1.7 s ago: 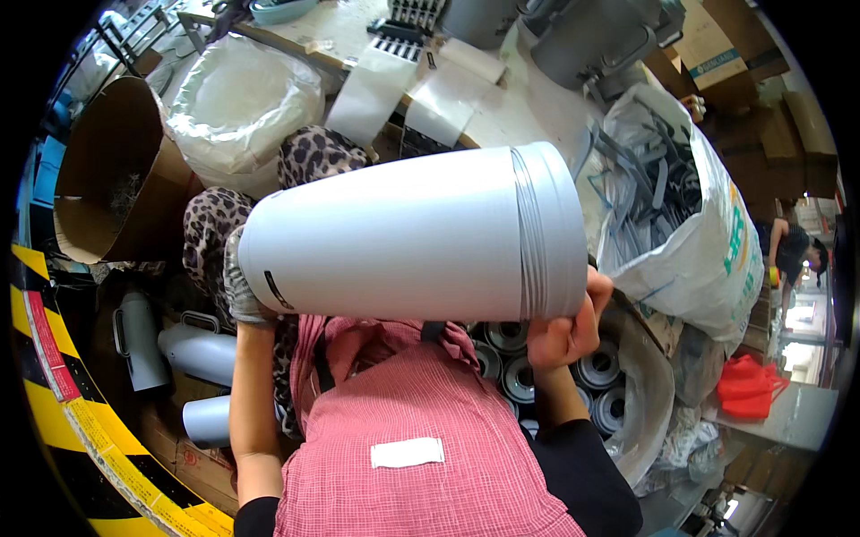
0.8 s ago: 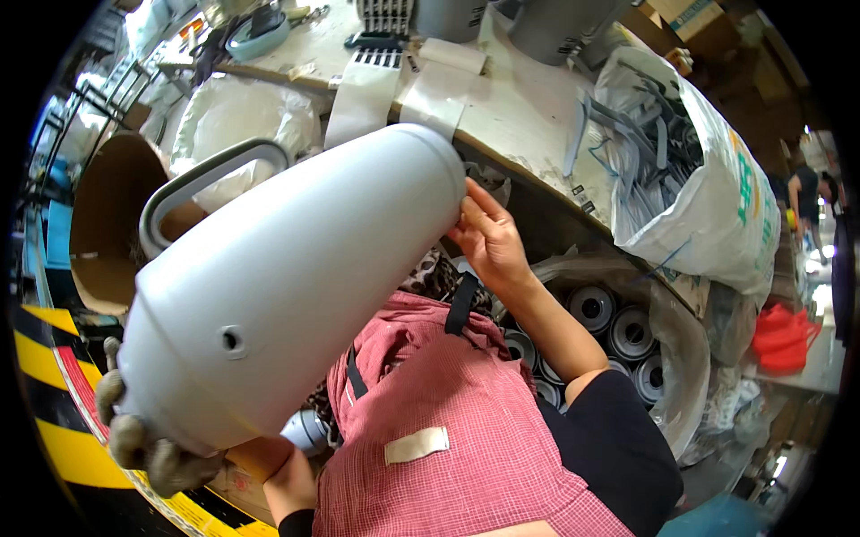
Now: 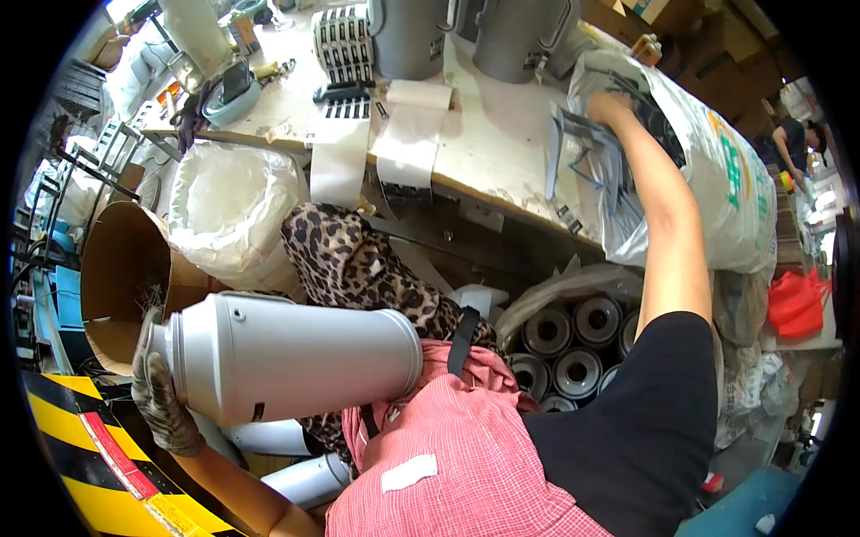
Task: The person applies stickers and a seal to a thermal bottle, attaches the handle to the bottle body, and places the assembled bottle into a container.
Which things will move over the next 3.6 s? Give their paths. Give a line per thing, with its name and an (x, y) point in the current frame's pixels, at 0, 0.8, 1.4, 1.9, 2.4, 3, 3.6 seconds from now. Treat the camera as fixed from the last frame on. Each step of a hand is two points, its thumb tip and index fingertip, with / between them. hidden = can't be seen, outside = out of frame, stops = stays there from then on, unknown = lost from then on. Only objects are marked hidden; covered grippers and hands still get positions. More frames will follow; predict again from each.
grey thermal bottle body: (289, 360) (232, 454) (244, 476) (299, 517) (348, 489) (320, 445) (318, 445)
grey U-shaped carry handle: hidden outside (223, 248) (235, 389) (241, 404) (247, 335) (243, 338)
left hand: (148, 359)/(150, 320) (253, 503)/(158, 445) (319, 486)/(226, 468) (272, 475)/(249, 429) (297, 489)/(283, 457) (261, 439)/(254, 418) (259, 449)/(250, 419)
right hand: (595, 97)/(597, 93) (521, 99)/(527, 28) (295, 240)/(264, 207) (323, 337)/(284, 315) (340, 414)/(321, 324) (313, 365)/(279, 296) (315, 364)/(287, 292)

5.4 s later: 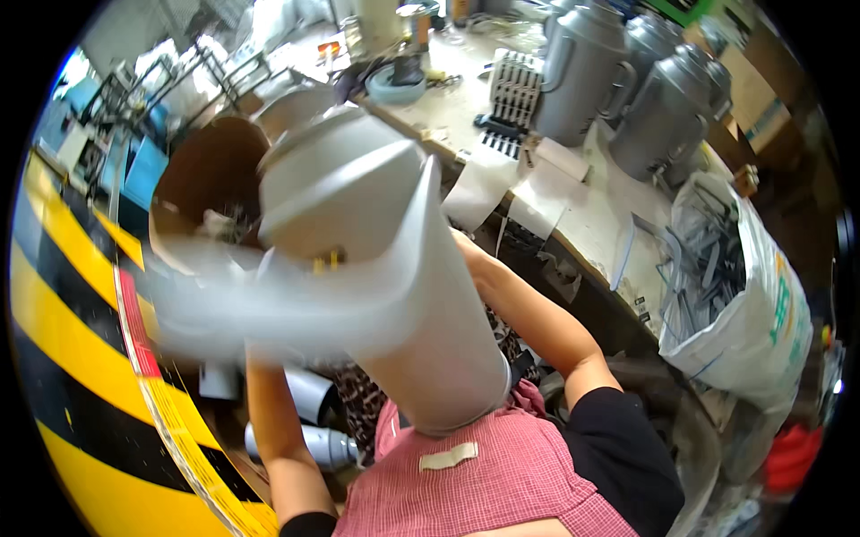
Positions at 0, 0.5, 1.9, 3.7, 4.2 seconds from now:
grey thermal bottle body: (390, 268) (664, 129) (670, 147) stops
grey U-shaped carry handle: (275, 309) (636, 109) hidden hidden hidden
grey thermal bottle body: (306, 393) (306, 393) (306, 393) (301, 302) (385, 352)
round grey base cap: hidden hidden (732, 164) (628, 228) (628, 228)
left hand: (293, 250)/(280, 220) (330, 301)/(325, 289) (354, 308)/(341, 294) (279, 409)/(277, 393) (369, 351)/(333, 236)
right hand: (421, 220)/(400, 216) (659, 161)/(676, 163) (699, 176)/(696, 170) (389, 264)/(379, 206) (375, 318)/(367, 299)

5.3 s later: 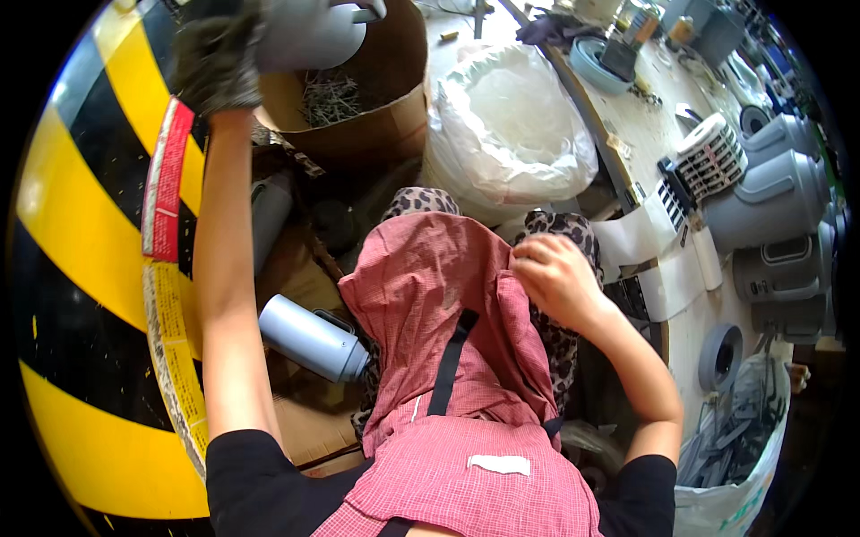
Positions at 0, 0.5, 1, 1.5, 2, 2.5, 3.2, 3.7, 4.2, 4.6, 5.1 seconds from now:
grey thermal bottle body: (306, 30) (422, 307) (520, 333) (519, 342) (520, 335) (523, 333) (463, 310) (489, 310) (535, 315) stops
white seal ring: hidden hidden (555, 260) (530, 352) (531, 371) (540, 371) hidden hidden hidden hidden hidden
left hand: (253, 13)/(234, 15) (417, 324)/(378, 269) (531, 332)/(560, 298) (533, 357)/(513, 313) (534, 364)/(517, 313) (542, 362)/(522, 325) (494, 355)/(480, 314) (521, 182)/(516, 170) (669, 290)/(659, 277) (683, 326)/(682, 319) (590, 288)/(612, 276)
right hand: (528, 262)/(528, 256) (552, 144)/(553, 146) (579, 280)/(583, 264) (554, 322)/(544, 301) (555, 374)/(552, 356) (552, 345)/(552, 338) (658, 330)/(649, 323) (699, 292)/(708, 281) (708, 258)/(715, 241) (706, 265)/(714, 260) (671, 305)/(667, 301)

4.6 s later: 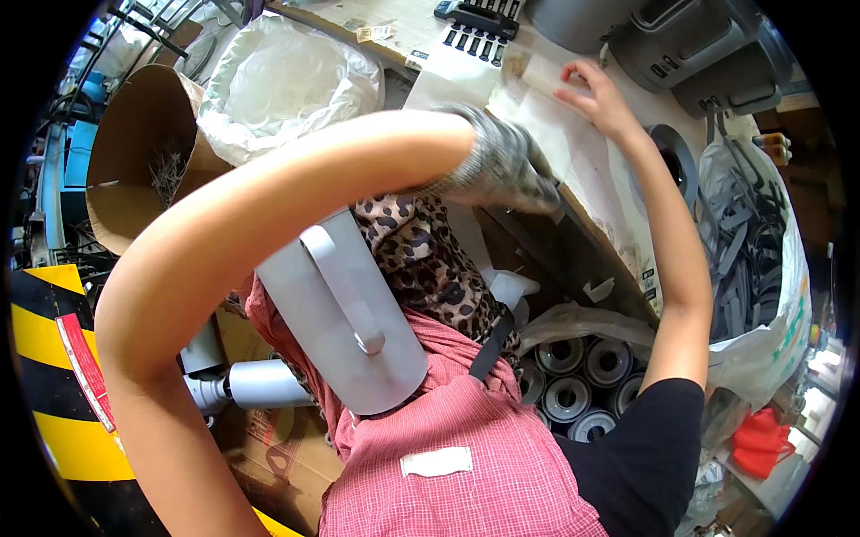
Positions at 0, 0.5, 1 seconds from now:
grey thermal bottle body: (343, 309) (338, 308) (327, 329)
sticker roll with trailing label strip: (540, 105) (540, 96) (534, 121)
left hand: (525, 201)/(532, 184) (331, 267)/(352, 229) (296, 310)/(306, 306)
right hand: (551, 83)/(561, 70) (527, 163)/(521, 160) (509, 231)/(509, 216)

